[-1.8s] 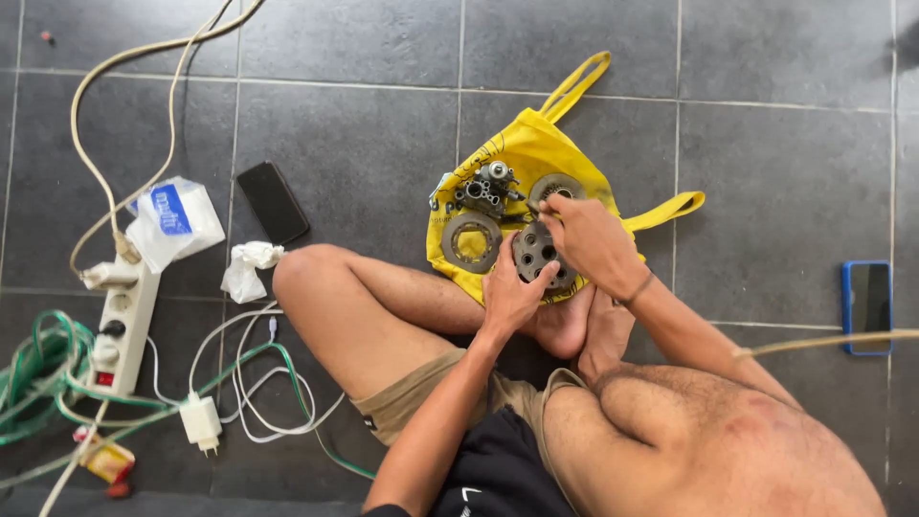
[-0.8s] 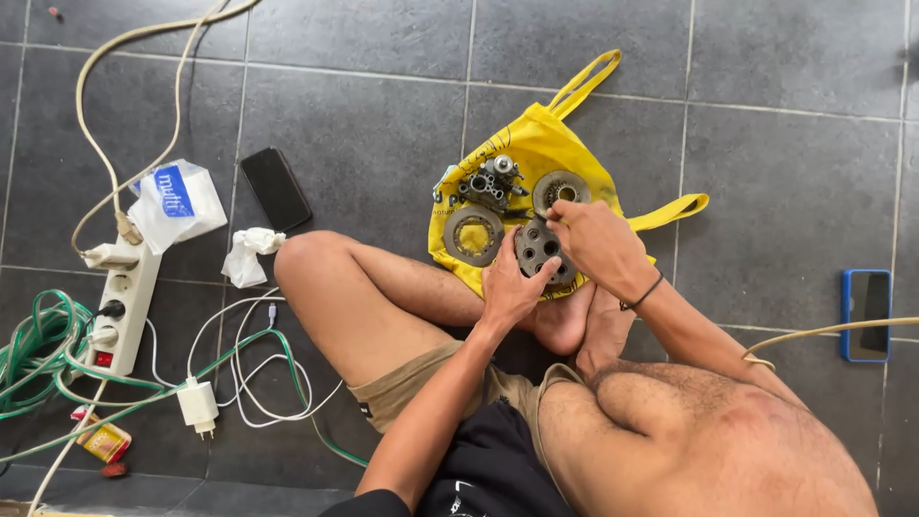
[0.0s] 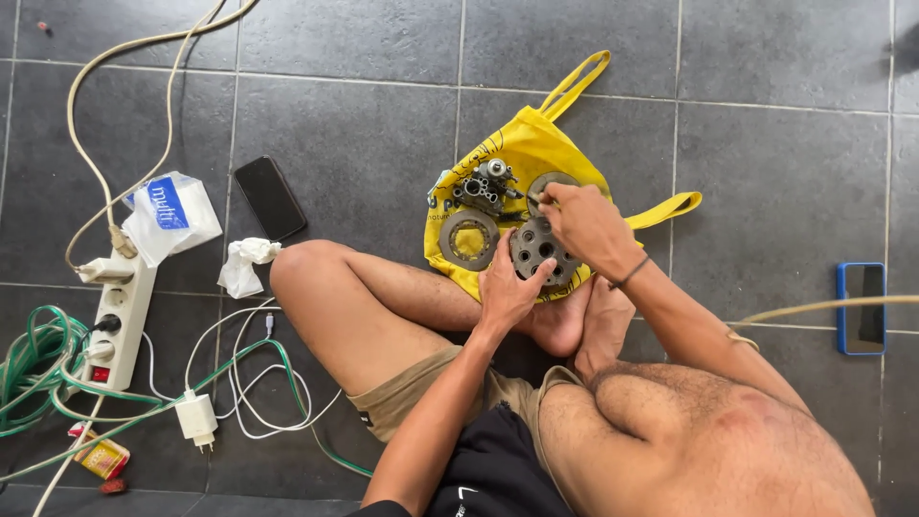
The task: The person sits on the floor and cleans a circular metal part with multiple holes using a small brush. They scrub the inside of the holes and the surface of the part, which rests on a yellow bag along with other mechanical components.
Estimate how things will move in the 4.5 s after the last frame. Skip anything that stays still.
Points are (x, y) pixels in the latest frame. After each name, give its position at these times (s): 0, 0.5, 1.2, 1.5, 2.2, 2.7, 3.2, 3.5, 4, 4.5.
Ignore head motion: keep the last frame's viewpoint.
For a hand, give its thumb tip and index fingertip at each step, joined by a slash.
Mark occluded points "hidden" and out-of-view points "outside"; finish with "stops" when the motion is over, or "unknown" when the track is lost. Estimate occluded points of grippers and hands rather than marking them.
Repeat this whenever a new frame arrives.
small yellow-handled brush: (543, 200) (548, 207) (533, 206) (577, 200) (610, 244) (617, 250) (599, 260) stops
left hand: (552, 260)/(511, 226) (551, 258)/(512, 225) (550, 253)/(511, 222) (549, 257)/(525, 216) (552, 242)/(530, 192) (560, 286)/(563, 206) (568, 277)/(550, 207) stops
right hand: (544, 206)/(545, 206) (548, 217)/(550, 218) (534, 212)/(538, 215) (574, 201)/(575, 199) (607, 239)/(605, 230) (608, 248)/(603, 236) (587, 265)/(587, 262) (585, 265)/(586, 261) (581, 272)/(584, 270) (584, 262)/(589, 261)

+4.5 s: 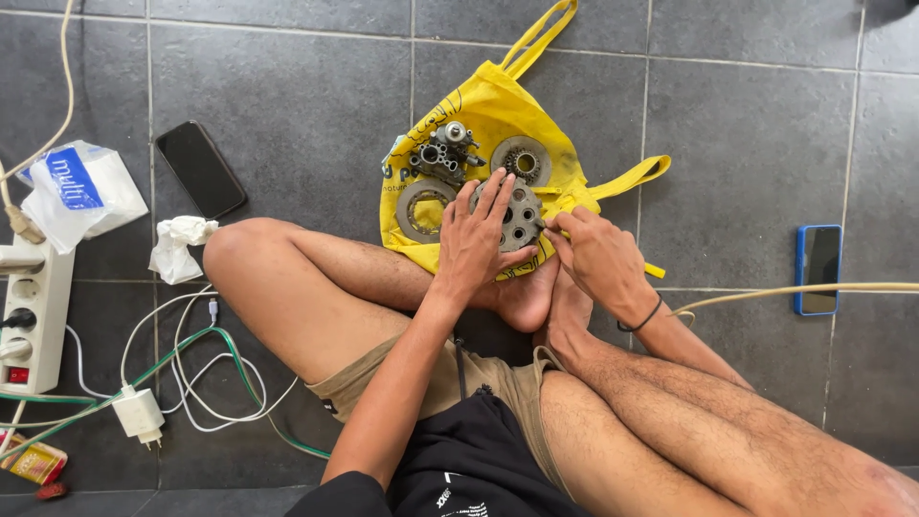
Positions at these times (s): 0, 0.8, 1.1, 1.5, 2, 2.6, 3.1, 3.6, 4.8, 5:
small yellow-handled brush: (560, 231) (559, 239) (562, 234) (563, 234) (560, 230) (559, 241) (559, 236) (562, 231) (586, 215) (581, 219)
left hand: (534, 251)/(512, 176) (534, 247)/(511, 177) (534, 244)/(509, 176) (535, 249)/(512, 175) (534, 251)/(511, 176) (534, 248)/(510, 176) (536, 252)/(511, 176) (536, 249)/(514, 177) (544, 240)/(541, 186) (535, 223)/(540, 172)
right hand: (549, 235)/(554, 233) (550, 244)/(550, 243) (549, 238)/(553, 237) (551, 238)/(554, 236) (551, 235)/(554, 233) (551, 244)/(553, 241) (551, 239)/(554, 238) (553, 236)/(553, 234) (573, 211)/(571, 202) (566, 218)/(566, 211)

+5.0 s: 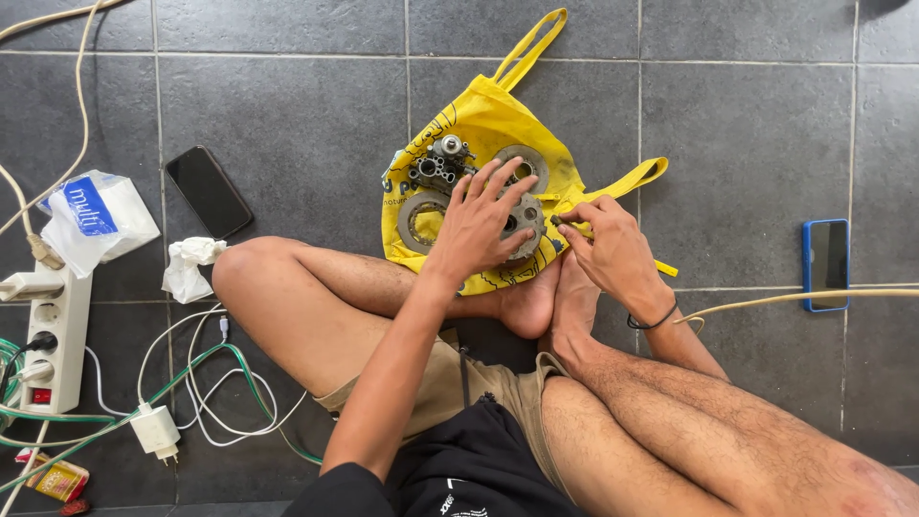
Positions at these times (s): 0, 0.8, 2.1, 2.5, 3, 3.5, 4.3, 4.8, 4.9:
small yellow-handled brush: (576, 225) (564, 229) (556, 234) (556, 225) (555, 225) (540, 209) (534, 192) (531, 190) (526, 202)
left hand: (531, 231)/(534, 181) (538, 248)/(516, 183) (535, 257)/(519, 183) (536, 255)/(520, 182) (538, 255)/(497, 173) (526, 263)/(480, 184) (524, 263)/(480, 191) stops
right hand: (561, 225)/(561, 218) (552, 232)/(555, 231) (541, 240)/(547, 238) (544, 227)/(549, 226) (539, 230)/(545, 227) (524, 215)/(531, 211) (490, 192)/(499, 193) (493, 186)/(503, 186) (480, 203)/(489, 208)

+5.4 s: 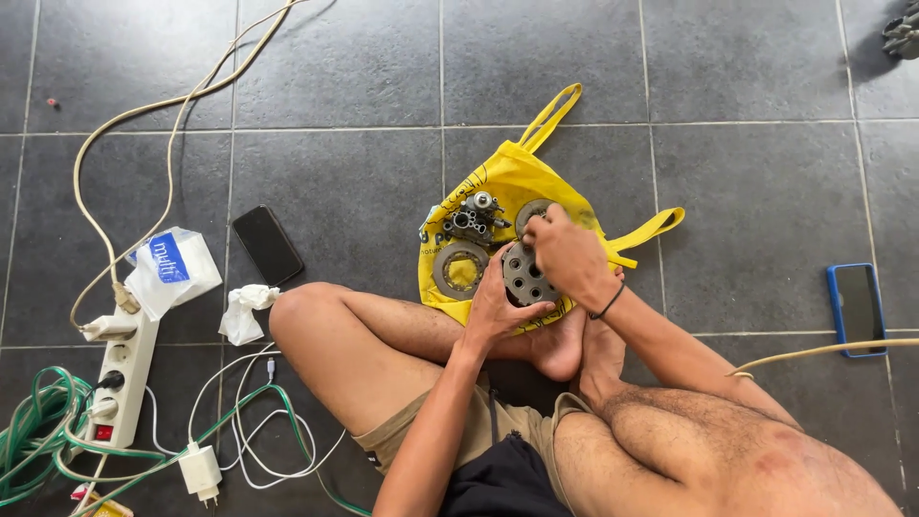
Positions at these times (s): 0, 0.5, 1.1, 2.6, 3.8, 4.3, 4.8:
small yellow-handled brush: (567, 243) (566, 241) (564, 240) (546, 257) (557, 248) (548, 270) (540, 286)
right hand: (527, 234)/(532, 238) (528, 235)/(532, 237) (526, 232)/(533, 235) (510, 255)/(511, 255) (520, 244)/(520, 248) (516, 266)/(514, 268) (521, 291)/(522, 288)

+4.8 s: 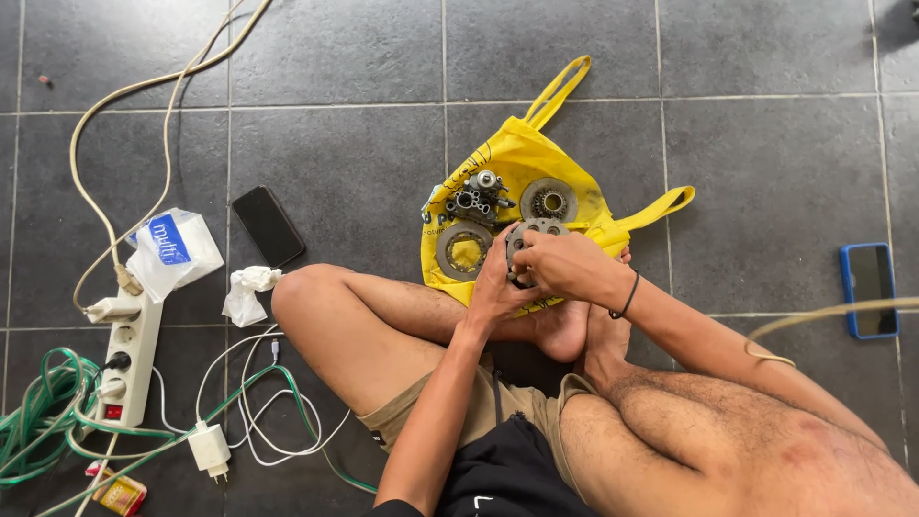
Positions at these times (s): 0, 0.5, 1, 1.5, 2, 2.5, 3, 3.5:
small yellow-handled brush: (546, 269) (551, 265) (585, 213) (595, 242) (613, 236) (614, 245) (614, 238) (602, 241)
left hand: (555, 282)/(513, 217) (561, 287)/(518, 216) (545, 268)/(517, 222) (526, 247)/(517, 231) (530, 244)/(533, 235) (529, 256)/(537, 251) (528, 244)/(525, 233) (517, 253)/(503, 241)
right hand: (526, 273)/(527, 270) (533, 271)/(539, 270) (570, 214)/(573, 207) (566, 245)/(572, 240) (584, 241)/(585, 239) (584, 252)/(592, 253) (585, 239)/(585, 242) (594, 235)/(586, 250)

